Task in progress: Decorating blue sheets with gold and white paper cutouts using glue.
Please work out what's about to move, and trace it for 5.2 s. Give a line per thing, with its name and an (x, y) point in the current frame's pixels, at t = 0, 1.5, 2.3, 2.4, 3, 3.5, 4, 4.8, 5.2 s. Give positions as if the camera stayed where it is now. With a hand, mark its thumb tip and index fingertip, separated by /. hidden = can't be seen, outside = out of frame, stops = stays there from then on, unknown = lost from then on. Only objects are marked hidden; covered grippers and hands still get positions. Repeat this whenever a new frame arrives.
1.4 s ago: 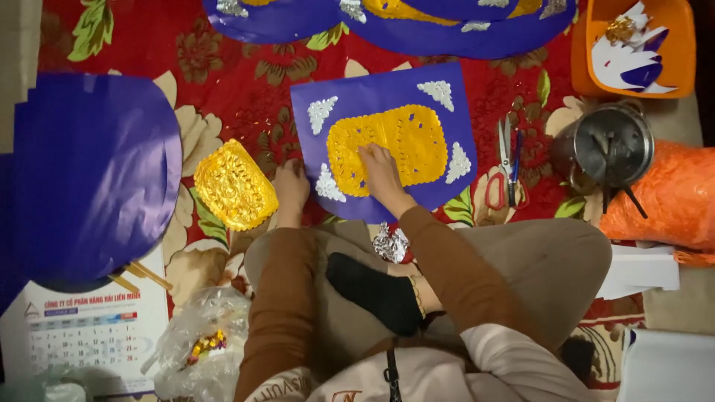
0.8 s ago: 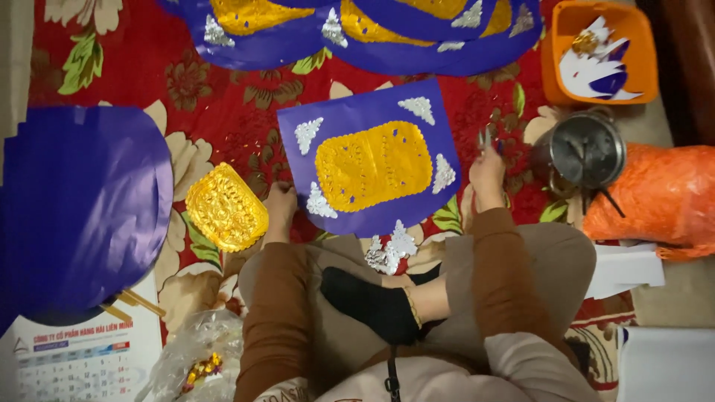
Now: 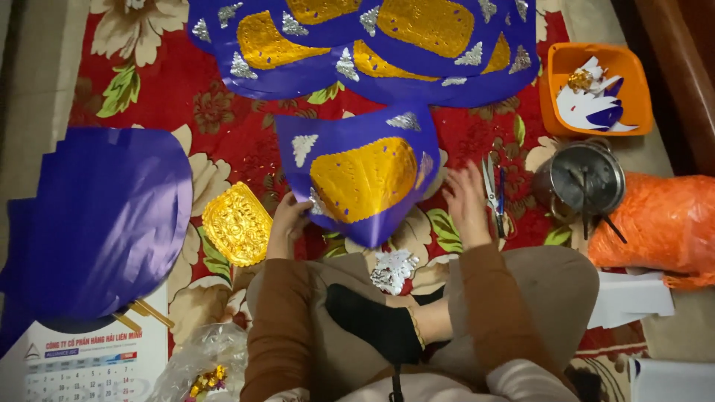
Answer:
decorated blue sheet with gold and silver cutouts: (361, 175) outside outside outside outside outside outside hidden hidden
plain blue sheet: (121, 218) (121, 218) (121, 218) (121, 218) (121, 218) (88, 231) (260, 170) (336, 165) (335, 158)
left hand: (312, 202)/(302, 190) (230, 182)/(239, 176) (232, 172)/(239, 169) (235, 174)/(236, 171) (182, 224)/(146, 213) (131, 235)/(119, 219) (346, 181)/(350, 169) (357, 237)/(358, 215) (347, 214)/(341, 197)
right hand: (463, 167)/(469, 160) outside (284, 103)/(282, 102) (290, 133)/(287, 129) (327, 186)/(322, 187) (327, 188)/(323, 188) (389, 165)/(376, 155) (415, 163)/(423, 143) (388, 179)/(386, 158)

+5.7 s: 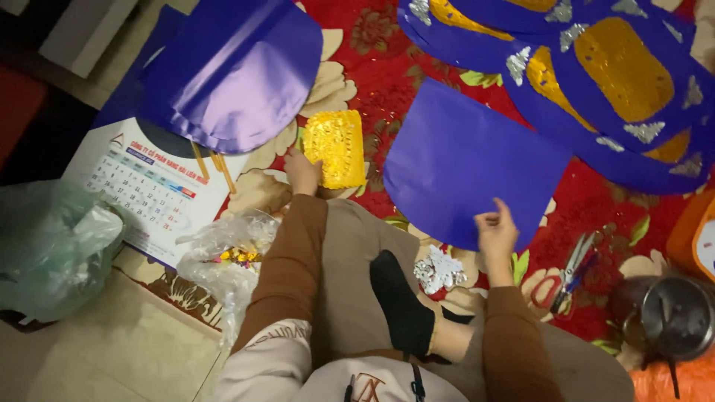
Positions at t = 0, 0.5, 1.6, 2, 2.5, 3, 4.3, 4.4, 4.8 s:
stack of gold foil cutouts: (334, 150) (334, 138) (333, 135) (327, 138) (333, 159) (321, 165) stops
left hand: (320, 159)/(296, 153) (311, 134)/(316, 144) (309, 126)/(312, 133) (302, 134)/(314, 144) (320, 169)/(303, 160) (406, 159)/(391, 169) (426, 231)/(415, 242) (422, 228)/(413, 239) (410, 184)/(407, 168)
right hand: (476, 218)/(495, 198) (327, 181)/(332, 169) (326, 179)/(331, 165) (330, 177)/(334, 169) (372, 164)/(373, 163) (391, 220)/(391, 212) (449, 238)/(447, 224) (446, 242)/(446, 227) (496, 227)/(502, 221)

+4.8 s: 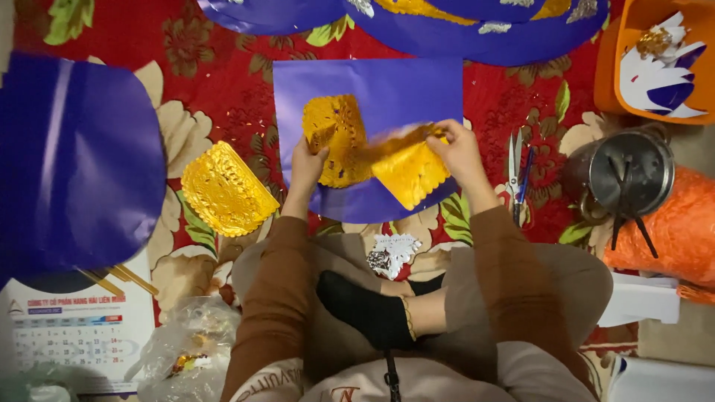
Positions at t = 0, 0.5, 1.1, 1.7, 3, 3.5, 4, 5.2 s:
gold foil cutout with white back: (410, 165) (402, 134) (401, 130) (401, 135) (403, 136) (403, 133) (405, 135) (425, 122)
left hand: (325, 146)/(313, 130) (350, 159)/(338, 120) (357, 173)/(349, 137) (357, 176)/(349, 139) (357, 177)/(351, 139) (357, 176)/(350, 138) (355, 169)/(346, 142) (353, 167)/(345, 141)
right hand: (427, 141)/(429, 130) (402, 150)/(399, 136) (381, 161)/(376, 140) (379, 164)/(376, 145) (379, 168)/(380, 143) (379, 167)/(379, 142) (380, 169)/(381, 143) (408, 145)/(408, 128)

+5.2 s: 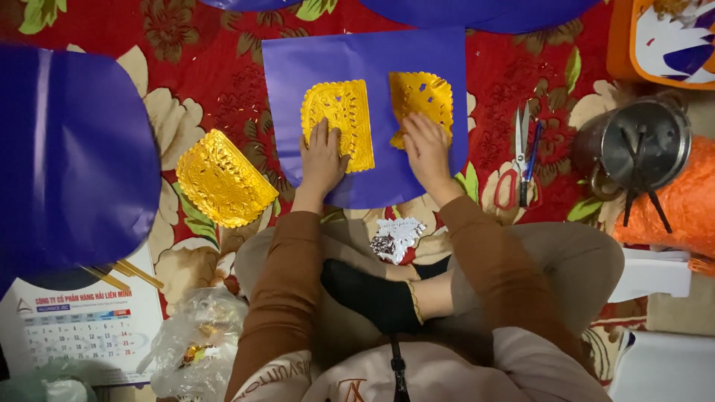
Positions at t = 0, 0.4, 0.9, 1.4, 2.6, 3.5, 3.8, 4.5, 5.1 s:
gold foil cutout with white back: (421, 109) (428, 110) (430, 158) (412, 186) (418, 142) (408, 134) stops
thin dark glue stick: (633, 179) (633, 179) (633, 179) hidden (657, 161) (596, 161) (537, 163) (401, 151) (416, 126)
left hand: (347, 157)/(337, 131) (350, 155)/(340, 129) (400, 162)/(381, 142) (381, 178)/(359, 152) (389, 157)/(387, 143) (382, 158)/(378, 145) (384, 160)/(382, 148) stops
right hand: (403, 134)/(403, 116) (422, 134)/(422, 115) (457, 165)/(448, 149) (452, 197)/(456, 179) (668, 183)/(660, 179) (580, 176)/(591, 169) (534, 180)/(534, 174) (424, 183)/(417, 169) (434, 167)/(428, 147)

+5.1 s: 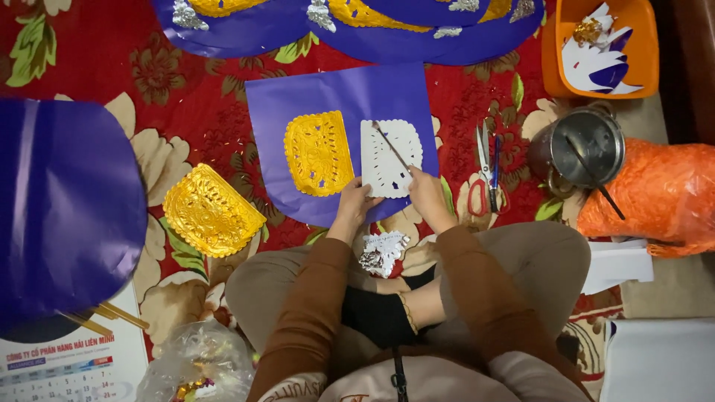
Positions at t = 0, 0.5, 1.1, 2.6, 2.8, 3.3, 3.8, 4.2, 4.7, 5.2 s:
gold foil cutout with white back: (391, 157) (379, 154) (378, 155) (381, 156) (384, 157) (380, 154) stops
thin dark glue stick: (394, 150) (386, 149) (420, 132) (449, 152) (460, 158) (593, 163) (447, 186) (434, 167) (434, 175) (398, 205)
left hand: (367, 184)/(368, 177) (366, 180)/(362, 176) (364, 180)/(358, 177) (364, 180)/(360, 177) (365, 180)/(360, 177) (368, 181)/(366, 174) (371, 178)/(360, 165) (372, 182)/(359, 166) (369, 181)/(360, 166) (352, 163)/(360, 166)
right hand: (414, 184)/(407, 168) (408, 181)/(401, 165) (447, 154)/(435, 145) (479, 161)/(477, 157) (491, 160)/(490, 155) (606, 181)/(611, 181) (476, 212)/(456, 197) (457, 196)/(444, 180) (462, 205)/(453, 194) (428, 229)/(417, 220)

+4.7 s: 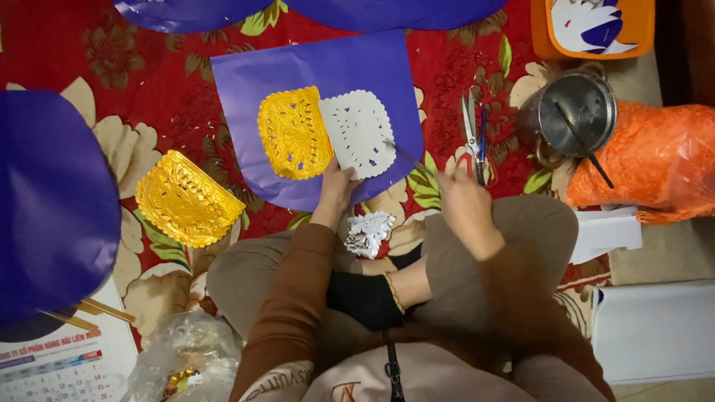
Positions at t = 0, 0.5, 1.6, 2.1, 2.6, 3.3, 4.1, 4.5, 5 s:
gold foil cutout with white back: (357, 134) (361, 136) (363, 142) (363, 142) (359, 143) (342, 142) (309, 157) (352, 144) (370, 142)
thin dark glue stick: (414, 161) (378, 194) (403, 153) (401, 127) (410, 148) (566, 131) (575, 149) stops
left hand: (351, 167)/(342, 151) (332, 150)/(342, 151) (345, 169)/(345, 159) (345, 169)/(344, 159) (342, 170)/(342, 160) (327, 157)/(327, 141) (280, 165)/(280, 151) (273, 152)/(287, 147) (311, 178)/(319, 164)
right hand: (447, 189)/(438, 177) (413, 216)/(402, 206) (444, 158)/(437, 155) (423, 142)/(421, 134) (448, 151)/(442, 151) (589, 144)/(591, 135) (378, 148)/(382, 115) (380, 133)/(369, 119) (370, 120)/(369, 112)

